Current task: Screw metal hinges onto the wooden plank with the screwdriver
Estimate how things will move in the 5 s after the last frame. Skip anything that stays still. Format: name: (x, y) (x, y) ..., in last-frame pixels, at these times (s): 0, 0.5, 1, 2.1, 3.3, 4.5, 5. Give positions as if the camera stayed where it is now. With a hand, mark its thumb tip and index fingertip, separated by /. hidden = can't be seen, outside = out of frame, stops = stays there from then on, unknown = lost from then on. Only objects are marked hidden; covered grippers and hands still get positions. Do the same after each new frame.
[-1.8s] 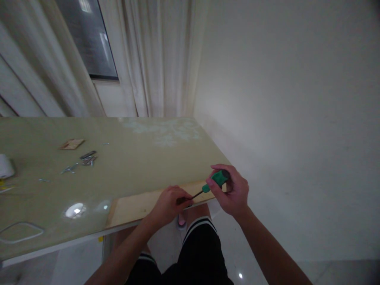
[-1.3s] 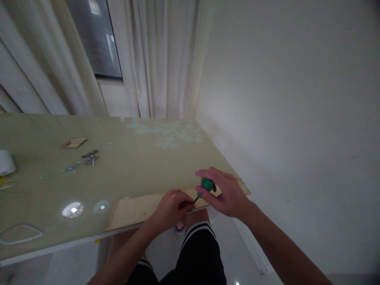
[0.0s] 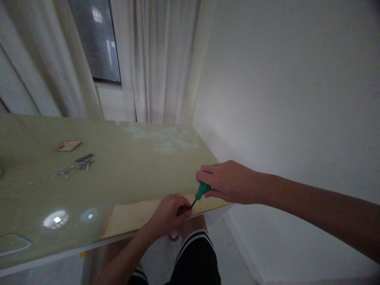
left hand: (191, 211)/(190, 212) (189, 220)/(193, 204) (189, 218)/(192, 207) stops
right hand: (205, 196)/(203, 185) (202, 193)/(196, 180) (198, 196)/(199, 182) (194, 193)/(202, 181) (197, 188)/(185, 175) (202, 194)/(199, 180) (202, 195)/(199, 180)

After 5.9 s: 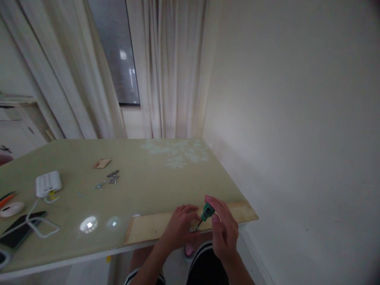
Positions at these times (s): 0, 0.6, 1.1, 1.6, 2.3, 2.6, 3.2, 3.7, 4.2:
green-handled screwdriver: (205, 216) (204, 216) (208, 215) (210, 208) (204, 213) stops
right hand: (212, 213)/(207, 200) (207, 210)/(206, 204) (208, 208)/(216, 203) (209, 208)/(215, 195) (201, 209)/(213, 203) (202, 215)/(208, 202) (203, 215)/(204, 201) (203, 212)/(202, 203) (204, 210)/(206, 201)

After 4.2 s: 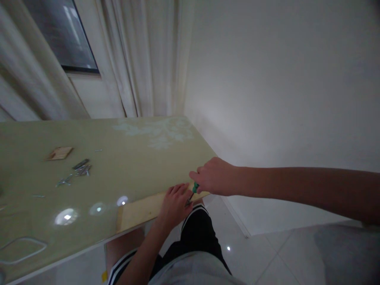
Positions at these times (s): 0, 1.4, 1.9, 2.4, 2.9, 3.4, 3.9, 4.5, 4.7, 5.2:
green-handled screwdriver: (195, 188) (195, 189) (194, 188) (196, 189) (194, 190) (196, 190) (192, 198) (192, 196) (199, 187) (201, 187)
right hand: (196, 188)/(197, 179) (199, 188)/(191, 182) (199, 188)/(191, 180) (199, 189)/(191, 182) (195, 185)/(188, 187) (197, 197)/(192, 196) (199, 202)/(199, 199) (199, 191)/(197, 192) (204, 190)/(203, 178) (204, 193)/(203, 183)

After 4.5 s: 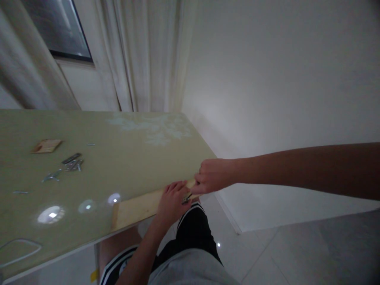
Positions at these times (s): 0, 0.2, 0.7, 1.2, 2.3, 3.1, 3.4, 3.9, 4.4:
green-handled screwdriver: (192, 194) (199, 185) (201, 185) (201, 186) (199, 185) (197, 188) (197, 186) (199, 187) (199, 189)
right hand: (200, 188)/(197, 190) (204, 188)/(203, 176) (204, 191)/(203, 181) (205, 190)/(202, 183) (200, 190)/(200, 179) (198, 188)/(200, 182) (203, 187)/(199, 181) (205, 187)/(205, 183) (202, 192)/(198, 185)

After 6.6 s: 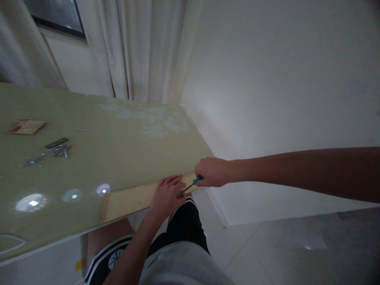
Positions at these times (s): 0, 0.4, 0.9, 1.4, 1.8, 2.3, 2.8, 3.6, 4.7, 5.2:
green-handled screwdriver: (196, 181) (193, 185) (190, 187) (190, 189) (196, 186) (194, 183) (196, 183) (194, 181) (195, 179) (196, 197)
left hand: (184, 194)/(186, 187) (186, 194)/(186, 188) (185, 193)/(186, 187) (185, 193)/(186, 187) (186, 194)/(186, 187) (185, 194)/(187, 187) (185, 195)/(187, 187) (184, 195)/(186, 187) (182, 192)/(183, 183) (168, 198)/(173, 192)
right hand: (199, 183)/(203, 181) (200, 182)/(203, 184) (196, 185)/(200, 187) (199, 185)/(199, 187) (198, 192)/(193, 184) (195, 190)/(192, 177) (199, 185)/(197, 179) (195, 182)/(199, 177) (197, 184)/(199, 177) (195, 202)/(197, 200)

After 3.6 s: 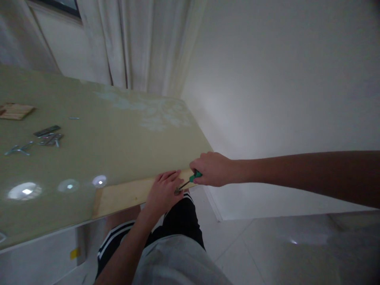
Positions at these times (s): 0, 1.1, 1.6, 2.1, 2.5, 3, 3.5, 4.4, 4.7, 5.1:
green-handled screwdriver: (193, 177) (194, 176) (194, 194) (173, 217) (174, 224) (173, 231) (175, 213) (175, 214) (175, 213) (192, 199)
left hand: (182, 191)/(184, 183) (179, 188)/(181, 179) (165, 193)/(170, 187) (165, 200)/(169, 194) (164, 199)/(169, 193) (161, 200)/(169, 191) (162, 199)/(168, 192) (168, 197)/(170, 194) (169, 195)/(169, 188) (158, 193)/(165, 183)
right hand: (194, 179)/(198, 174) (196, 181)/(198, 174) (192, 199)/(194, 197) (170, 223)/(169, 228) (170, 227)/(171, 229) (168, 231)/(171, 237) (171, 217)/(173, 228) (169, 216)/(174, 225) (170, 214)/(176, 224) (187, 201)/(182, 210)

